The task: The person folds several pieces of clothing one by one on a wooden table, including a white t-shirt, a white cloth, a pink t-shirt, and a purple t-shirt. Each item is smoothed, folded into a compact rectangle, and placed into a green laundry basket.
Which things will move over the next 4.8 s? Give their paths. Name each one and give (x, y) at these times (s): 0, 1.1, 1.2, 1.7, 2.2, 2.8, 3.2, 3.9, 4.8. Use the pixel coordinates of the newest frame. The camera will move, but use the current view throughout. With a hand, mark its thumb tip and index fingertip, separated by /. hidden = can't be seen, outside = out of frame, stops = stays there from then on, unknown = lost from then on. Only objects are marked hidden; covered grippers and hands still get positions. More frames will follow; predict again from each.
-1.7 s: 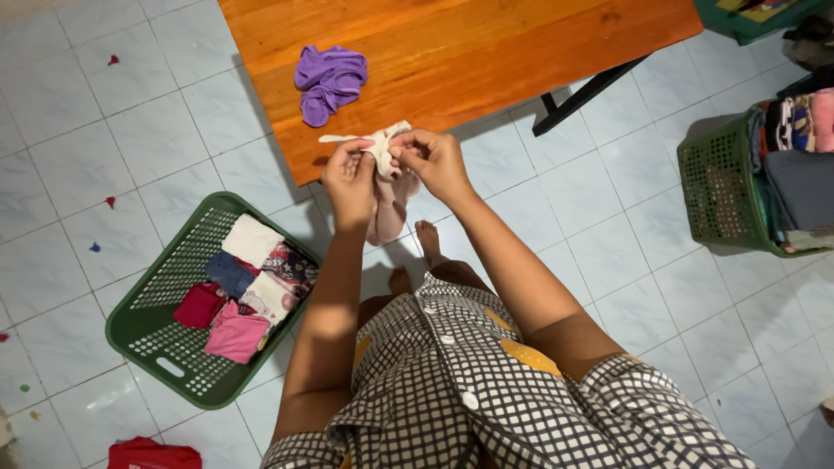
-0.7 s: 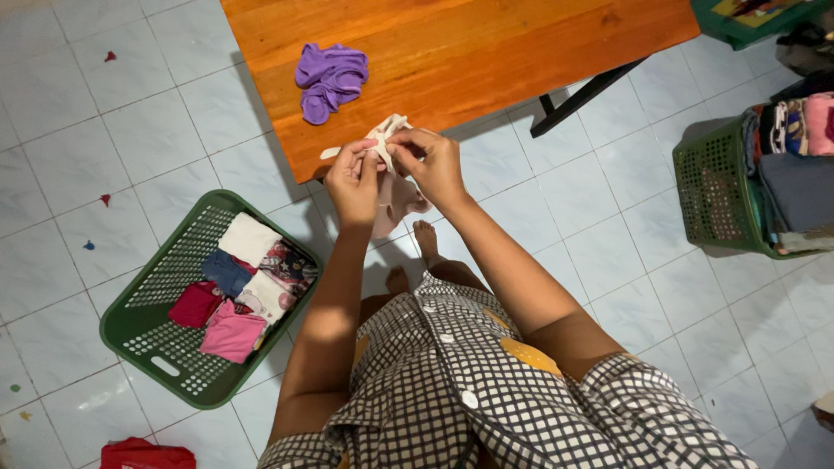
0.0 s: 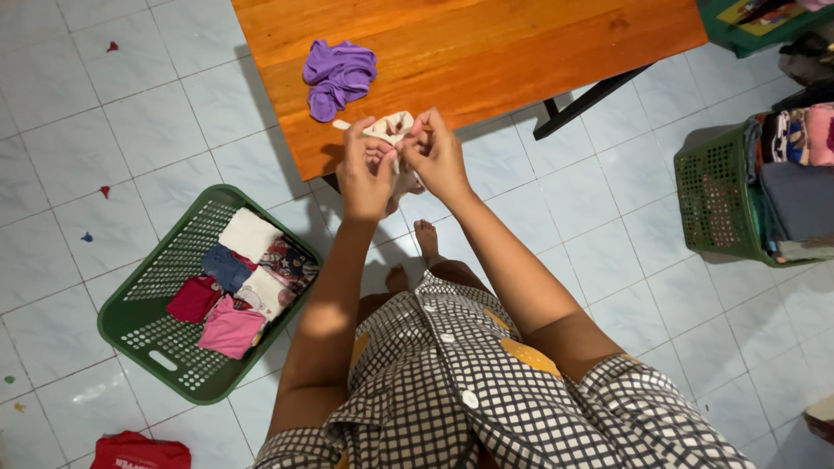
pink sleeveless dress with white trim: (396, 156) (392, 174) (391, 171) (394, 176) (399, 180) (396, 183) (395, 185) (397, 181) (394, 177)
left hand: (390, 155)/(369, 121) (354, 162)/(357, 156) (348, 157)/(356, 149) (374, 152)/(378, 144) (379, 154)/(388, 140) (388, 163)/(377, 144) (391, 162)/(386, 154) (382, 151)/(382, 147) (386, 150)/(388, 144)
right hand: (399, 142)/(413, 131) (418, 145)/(420, 149) (414, 144)/(416, 143) (398, 151)/(404, 148) (403, 151)/(404, 152) (402, 164)/(404, 146) (398, 165)/(401, 154) (396, 154)/(402, 142) (405, 141)/(406, 136)

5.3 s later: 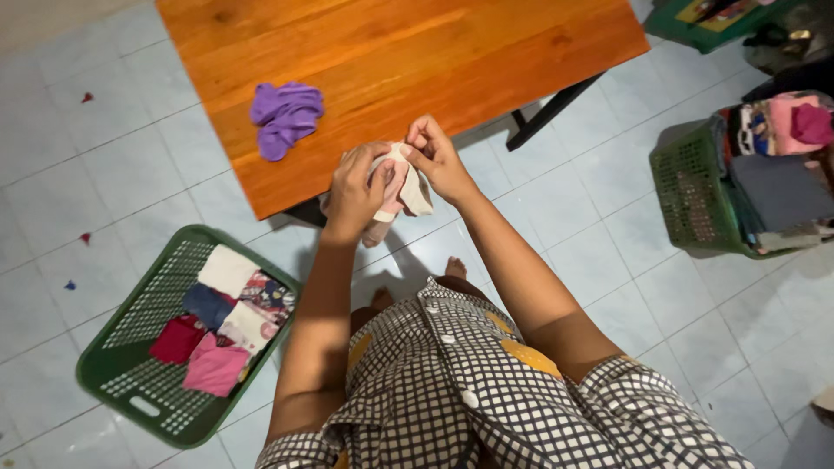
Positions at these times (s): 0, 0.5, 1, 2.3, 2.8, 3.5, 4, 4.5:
pink sleeveless dress with white trim: (396, 186) (432, 172) (446, 168) (403, 159) (421, 164) (438, 162) (431, 125) (454, 116)
left hand: (387, 160)/(384, 149) (409, 145)/(413, 139) (433, 143)/(428, 129) (368, 126)/(371, 108) (406, 189)/(395, 136) (377, 163)/(373, 123) (304, 144)/(296, 152) (277, 145)/(262, 135)
right hand: (402, 150)/(413, 140) (428, 140)/(428, 133) (451, 137)/(449, 126) (418, 176)/(419, 151) (421, 147)/(419, 142) (466, 166)/(476, 158) (516, 113)/(517, 103) (534, 96)/(539, 72)

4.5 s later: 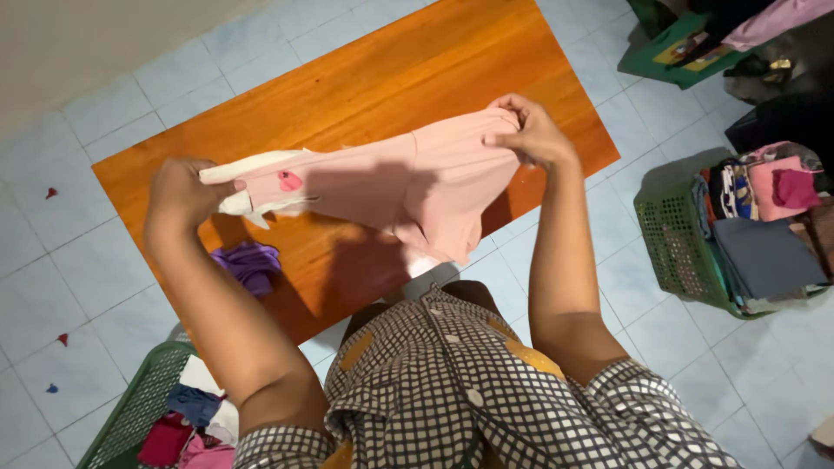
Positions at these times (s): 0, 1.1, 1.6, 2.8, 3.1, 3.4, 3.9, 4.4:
pink sleeveless dress with white trim: (397, 180) (320, 136) (308, 149) (309, 161) (304, 152) (322, 154) stops
left hand: (241, 187)/(227, 177) (230, 246)/(229, 247) (309, 210)/(301, 210) (218, 246)/(224, 257) (198, 247)/(194, 249) (288, 213)/(261, 195) (301, 211)/(274, 198) (285, 192)/(268, 171)
right hand: (492, 143)/(497, 121) (462, 186)/(459, 175) (438, 188)/(452, 179) (469, 203)/(466, 203) (460, 190)/(470, 183) (406, 176)/(411, 145) (422, 146)/(433, 112) (413, 131)/(429, 94)

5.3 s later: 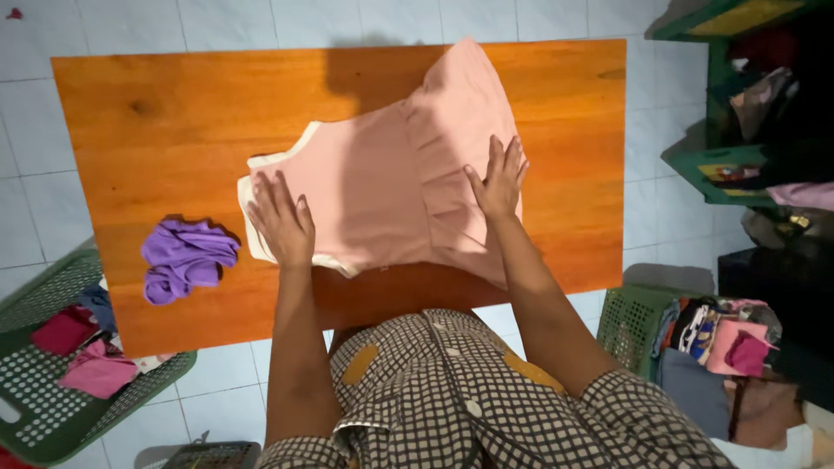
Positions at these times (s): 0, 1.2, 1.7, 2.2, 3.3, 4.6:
pink sleeveless dress with white trim: (396, 182) (396, 182) (393, 178) (390, 169) (387, 163) (370, 157)
left hand: (303, 200)/(276, 176) (245, 175)/(245, 152) (280, 156)/(286, 145) (296, 155)/(302, 149) (277, 147)/(298, 159) (286, 199)/(244, 193)
right hand: (465, 168)/(498, 139) (367, 212)/(366, 201) (292, 199)/(303, 182) (310, 195)/(313, 191) (305, 199)/(302, 195) (477, 244)/(485, 225)

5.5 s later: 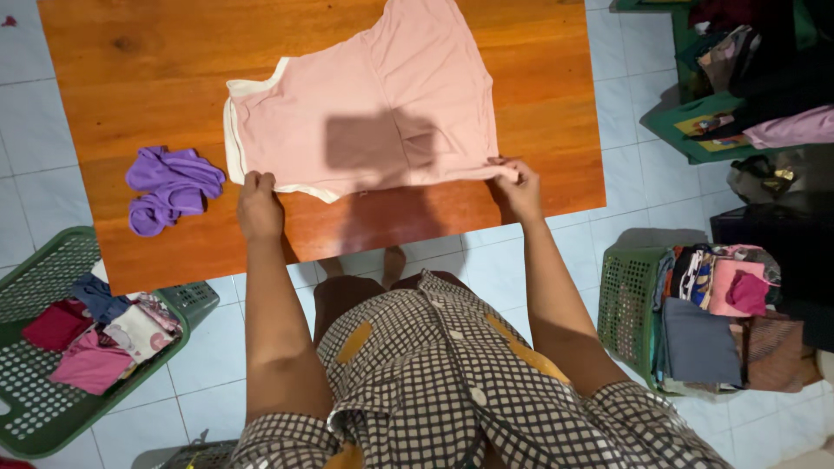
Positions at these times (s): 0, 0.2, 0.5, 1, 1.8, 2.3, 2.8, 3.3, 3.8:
pink sleeveless dress with white trim: (371, 115) (374, 115) (383, 129) (383, 133) (390, 160) (398, 163) (396, 172) (384, 181) (381, 180)
left hand: (267, 192)/(272, 182) (264, 198)/(269, 188) (253, 204)/(255, 196) (260, 193)/(254, 186) (268, 185)/(253, 165) (271, 167)/(262, 156) (285, 176)/(285, 163) (268, 187)/(271, 180) (329, 182)/(321, 167)
right hand: (498, 177)/(500, 171) (506, 160)/(507, 161) (506, 161)/(504, 165) (487, 146)/(498, 157) (471, 172)/(486, 147) (454, 124)/(452, 95) (452, 97)/(445, 82) (485, 159)/(489, 133) (458, 201)/(466, 182)

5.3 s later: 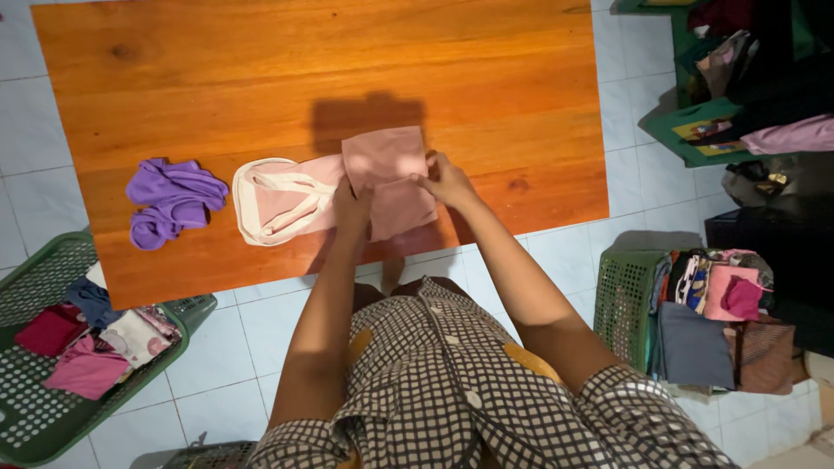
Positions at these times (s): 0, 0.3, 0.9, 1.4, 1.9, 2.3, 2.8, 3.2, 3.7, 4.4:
pink sleeveless dress with white trim: (358, 189) (364, 187) (356, 189) (326, 200) (322, 209) (337, 213) (287, 266) (231, 368) (215, 396) (226, 364)
left hand: (360, 186)/(358, 173) (360, 195)/(343, 167) (365, 182)/(361, 168) (308, 205)/(291, 201) (327, 243)/(330, 261) (338, 232)/(325, 226) (250, 288)/(253, 275) (196, 394)/(217, 370) (192, 419)/(208, 408) (225, 374)/(232, 378)
right hand: (412, 177)/(429, 166) (414, 185)/(422, 186) (375, 195)/(379, 176) (345, 230)/(333, 176) (324, 191)/(321, 151) (338, 190)/(334, 184) (295, 240)/(289, 227) (224, 343)/(224, 335) (212, 383)/(199, 359) (235, 353)/(219, 350)

